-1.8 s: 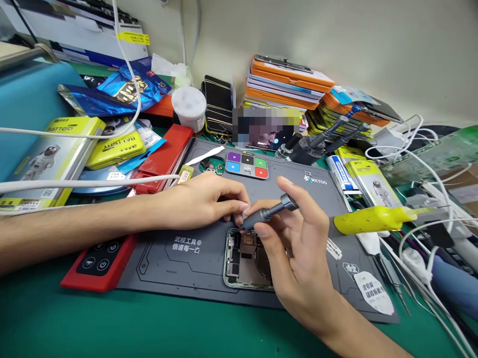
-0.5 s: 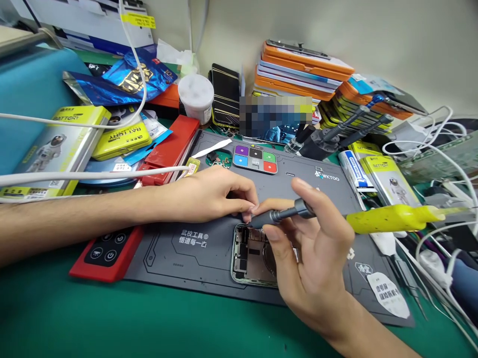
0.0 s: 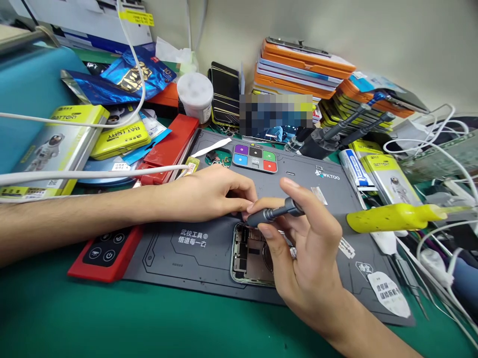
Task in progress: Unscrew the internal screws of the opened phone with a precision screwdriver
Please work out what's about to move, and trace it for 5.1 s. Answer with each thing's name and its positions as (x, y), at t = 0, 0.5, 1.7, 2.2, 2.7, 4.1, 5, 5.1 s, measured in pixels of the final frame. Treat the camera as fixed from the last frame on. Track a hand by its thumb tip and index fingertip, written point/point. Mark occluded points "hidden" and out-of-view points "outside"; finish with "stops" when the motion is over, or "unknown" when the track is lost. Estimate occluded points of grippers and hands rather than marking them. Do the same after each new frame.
grey precision screwdriver: (273, 213) (267, 215) (303, 215) (341, 203) (341, 202) (332, 197) (325, 195) (327, 195)
left hand: (251, 205)/(247, 219) (253, 204)/(248, 217) (256, 209)/(255, 218) (260, 211)/(265, 216) (260, 212)/(269, 219) (268, 223)/(273, 228) (266, 221)/(272, 229) (264, 214)/(267, 222)
right hand: (261, 231)/(289, 184) (287, 232)/(280, 185) (277, 228)/(326, 180) (306, 215)/(384, 162) (308, 213)/(386, 163) (318, 200)/(366, 153) (323, 200)/(357, 153) (326, 198)/(358, 152)

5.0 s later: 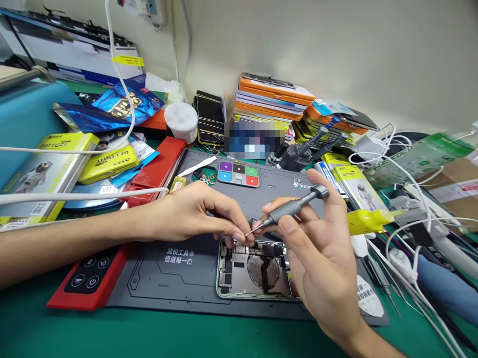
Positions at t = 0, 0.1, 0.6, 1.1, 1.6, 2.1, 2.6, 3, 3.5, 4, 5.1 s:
grey precision screwdriver: (290, 208) (292, 207) (256, 230) (247, 224) (235, 229) (236, 228) (235, 229) (255, 219) (305, 211) (303, 208) (296, 204)
left hand: (244, 234)/(249, 241) (243, 227)/(246, 234) (240, 197)/(231, 207) (239, 201)/(230, 211) (236, 201)/(229, 211) (239, 198)/(221, 211) (242, 190)/(215, 209) (251, 202)/(237, 214) (247, 213)/(249, 216) (248, 219)/(248, 221) (246, 222)/(248, 222)
right hand: (287, 212)/(310, 171) (289, 211)/(312, 170) (246, 248)/(271, 201) (239, 241)/(255, 195) (235, 246)/(243, 200) (253, 242)/(237, 203) (239, 249)/(236, 201) (246, 235)/(267, 192) (292, 219)/(338, 176) (297, 216)/(342, 170) (295, 209)/(325, 167)

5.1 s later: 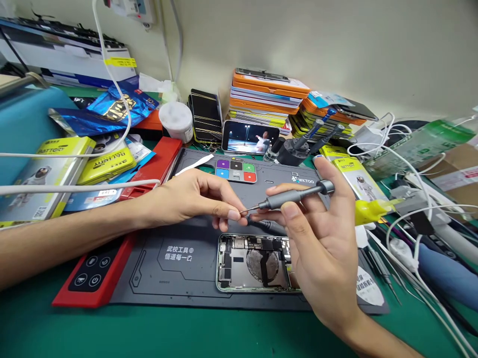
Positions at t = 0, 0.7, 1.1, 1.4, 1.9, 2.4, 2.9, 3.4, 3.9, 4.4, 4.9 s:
right hand: (290, 202)/(318, 158) (287, 195)/(311, 161) (288, 197)/(311, 162) (287, 198)/(313, 163) (286, 196)/(308, 161) stops

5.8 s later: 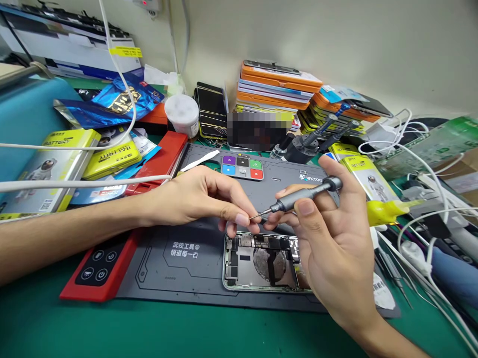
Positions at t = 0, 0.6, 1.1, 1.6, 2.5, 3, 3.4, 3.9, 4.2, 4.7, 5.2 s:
grey precision screwdriver: (302, 195) (280, 231) (259, 234) (253, 234) (254, 231) (301, 203) (300, 200) (297, 198) stops
left hand: (253, 224)/(256, 223) (251, 183)/(244, 200) (248, 187)/(244, 207) (248, 187)/(247, 207) (256, 195)/(245, 211) (251, 232)/(260, 236) (251, 232)/(261, 232) (252, 230)/(263, 231) (251, 232)/(261, 231) stops
right hand: (300, 195)/(322, 160) (266, 244)/(300, 192) (254, 250)/(272, 207) (252, 251)/(258, 207) (254, 246)/(263, 198) (296, 215)/(330, 167) (304, 205)/(332, 162) (304, 198)/(325, 161) (301, 199)/(321, 162) stops

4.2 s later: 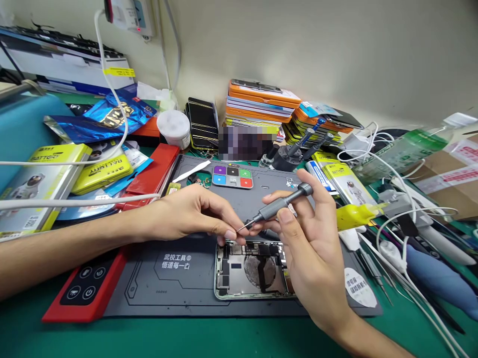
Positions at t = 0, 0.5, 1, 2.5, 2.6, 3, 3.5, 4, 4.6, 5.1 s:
grey precision screwdriver: (278, 205) (277, 205) (277, 207) (232, 248) (232, 249) (233, 250) (233, 257) hidden hidden hidden
left hand: (240, 238)/(248, 238) (240, 236)/(248, 238) (241, 239)/(249, 241) (239, 204)/(235, 217) (239, 204)/(235, 218) (237, 210)/(235, 223) (235, 211)/(236, 222) (203, 201)/(236, 209) (205, 204)/(234, 215) (211, 202)/(233, 218)
right hand: (283, 205)/(298, 172) (283, 207)/(296, 172) (282, 207)/(295, 173) (237, 266)/(228, 225) (244, 264)/(225, 228) (251, 267)/(227, 234) (249, 268)/(225, 241) (249, 270)/(221, 248) (249, 277)/(216, 260) (247, 274)/(218, 255)

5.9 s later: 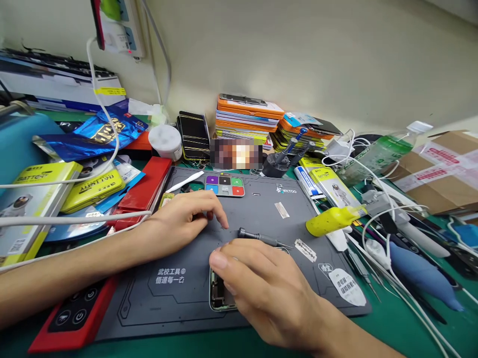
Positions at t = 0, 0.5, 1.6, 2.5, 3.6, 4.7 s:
grey precision screwdriver: hidden hidden hidden (296, 208) (278, 197) (276, 202)
left hand: (204, 214)/(224, 228) (209, 215)/(224, 228) (210, 218)/(223, 234) (212, 229)/(221, 243) (211, 268)/(245, 247) (211, 262)/(244, 239)
right hand: (238, 278)/(208, 260) (236, 279)/(208, 262) (232, 277)/(206, 264) (290, 218)/(311, 175) (276, 202)/(273, 174) (272, 209)/(270, 181)

